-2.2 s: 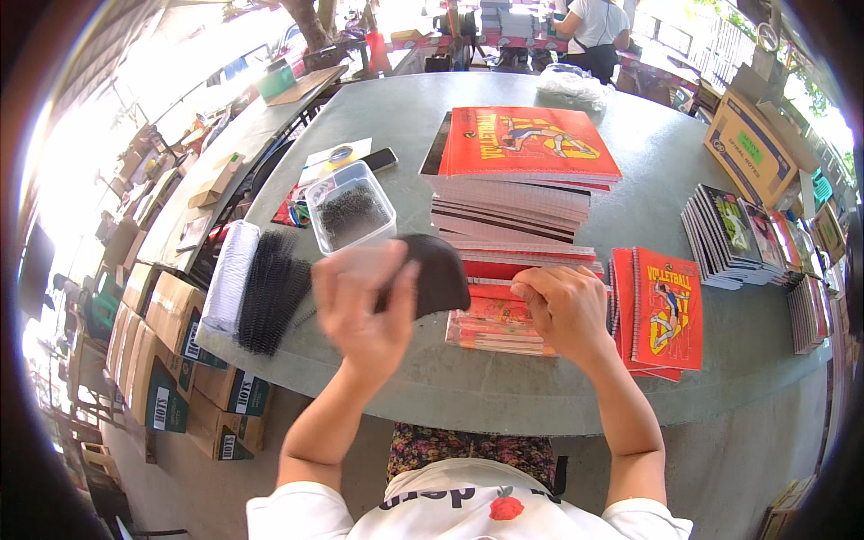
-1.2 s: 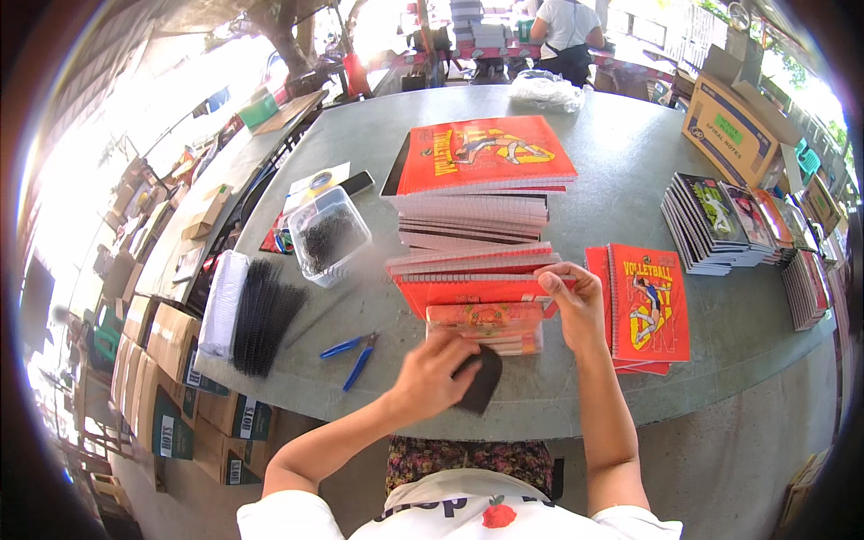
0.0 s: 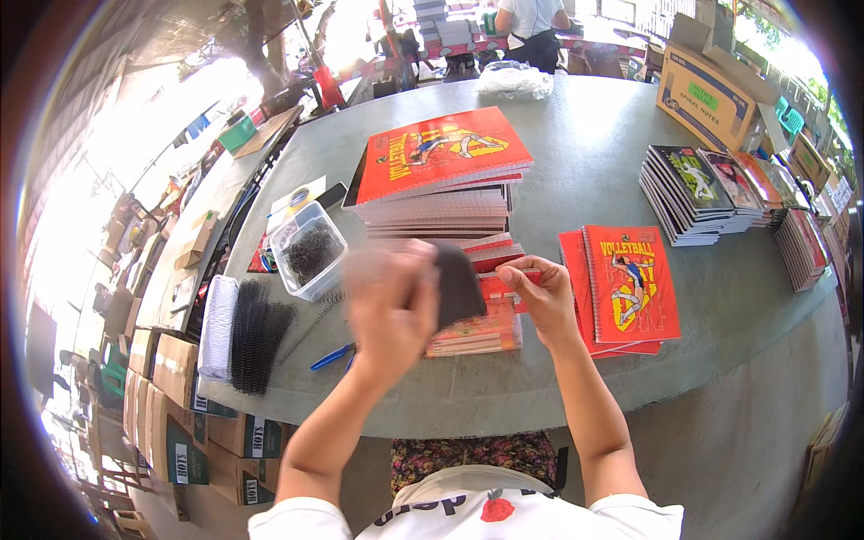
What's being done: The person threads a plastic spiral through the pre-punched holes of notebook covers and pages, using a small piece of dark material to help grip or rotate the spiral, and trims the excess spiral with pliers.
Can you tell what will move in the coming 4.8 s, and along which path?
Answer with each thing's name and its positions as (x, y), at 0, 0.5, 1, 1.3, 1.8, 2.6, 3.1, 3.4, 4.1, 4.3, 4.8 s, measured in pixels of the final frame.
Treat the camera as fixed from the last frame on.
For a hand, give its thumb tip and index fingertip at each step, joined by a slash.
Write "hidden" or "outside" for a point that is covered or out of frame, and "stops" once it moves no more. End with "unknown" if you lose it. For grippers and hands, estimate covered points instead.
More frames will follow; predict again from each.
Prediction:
dark grip pad: (454, 285) (490, 288) (518, 326) (506, 378) stops
blue-handled pliers: (337, 356) (337, 356) (337, 356) (337, 356) (337, 356) (337, 356) (365, 342) (372, 327) (360, 334) (330, 306) (289, 240)
red volleyball notebook: (493, 289) (515, 285) (434, 292) (466, 293) (464, 295) (456, 304) (455, 290) (453, 295) (450, 298) (466, 297) (417, 279)
black plastic spiral: (483, 275) (459, 277) (436, 278) (454, 284) (454, 284) (458, 289) (464, 274) (464, 279) (462, 283) (475, 287) (435, 245)
left hand: (439, 288)/(445, 268) (464, 278)/(470, 260) (507, 313)/(513, 292) (495, 305)/(503, 277) (492, 287)/(488, 271) (418, 356)/(412, 327) (370, 360)/(371, 337) (384, 335)/(393, 325) (389, 340)/(390, 345) (374, 312)/(372, 313) (312, 237)/(308, 244)
right hand: (500, 269)/(497, 272) (534, 256)/(501, 266) (521, 263)/(500, 272) (517, 286)/(515, 282) (523, 287)/(521, 276) (543, 292)/(535, 278) (392, 290)/(388, 274) (395, 288)/(379, 276) (397, 293)/(396, 281) (402, 305)/(399, 292) (472, 256)/(479, 246)

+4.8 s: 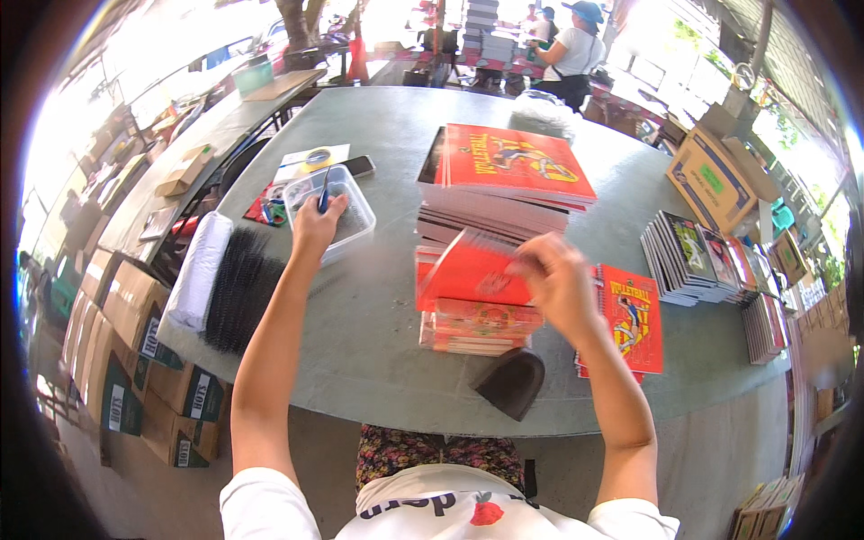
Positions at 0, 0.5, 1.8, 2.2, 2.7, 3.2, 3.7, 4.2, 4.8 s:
dark grip pad: (512, 383) (512, 383) (512, 383) (512, 383) (512, 383) (512, 383) (495, 389) (418, 339) (429, 291)
blue-handled pliers: (324, 198) (340, 329) (332, 337) stops
red volleyball notebook: (479, 271) (632, 325) (614, 315) stops
red volleyball notebook: (432, 286) (432, 286) (487, 281) (489, 283) (487, 289) (488, 286) (480, 291) (459, 299) (482, 292)
black plastic spiral: (497, 244) (605, 317) (581, 305) stops
black plastic spiral: hidden hidden (389, 279) (406, 272) (400, 281) (409, 269) (436, 279) (418, 284) (469, 283)
left hand: (341, 203)/(331, 210) (349, 330)/(329, 314) (389, 287)/(385, 269) (407, 277)/(397, 270) (400, 276)/(399, 263) (413, 289)/(406, 282) (488, 371)/(489, 345) (403, 307)/(406, 298) (418, 284)/(421, 266)
right hand: (523, 263)/(530, 256) (665, 329)/(662, 324) (428, 275)/(433, 256) (426, 277)/(424, 266) (430, 291)/(424, 272) (425, 274)/(431, 266) (467, 283)/(469, 275) (472, 289)/(471, 282) (506, 297)/(500, 279)

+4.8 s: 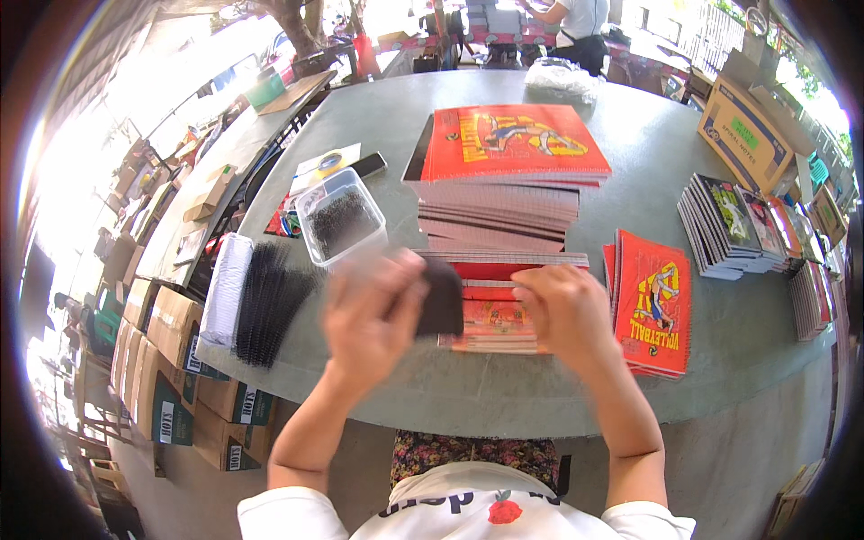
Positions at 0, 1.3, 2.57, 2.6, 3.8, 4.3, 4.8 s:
dark grip pad: (433, 297) (517, 292) (524, 391) stops
blue-handled pliers: (356, 341) (356, 341) (356, 341) (356, 341) (401, 305) (381, 258) (344, 285)
red volleyball notebook: (494, 293) (542, 289) (478, 286) (473, 285) (503, 286) (504, 287) (483, 300)
black plastic spiral: (479, 283) hidden (478, 269) (472, 268) (503, 271) (498, 275) (476, 286)
left hand: (422, 289)/(421, 271) (503, 281)/(516, 265) (564, 290)/(567, 277) (565, 291)/(568, 277) (402, 309)/(406, 314) (392, 270)/(392, 270) (350, 292)/(337, 282)
right hand: (524, 294)/(517, 275) (569, 261)/(545, 269) (550, 293)/(543, 284) (550, 292)/(543, 283) (421, 270)/(419, 257) (415, 297)/(407, 285) (493, 295)/(490, 281)

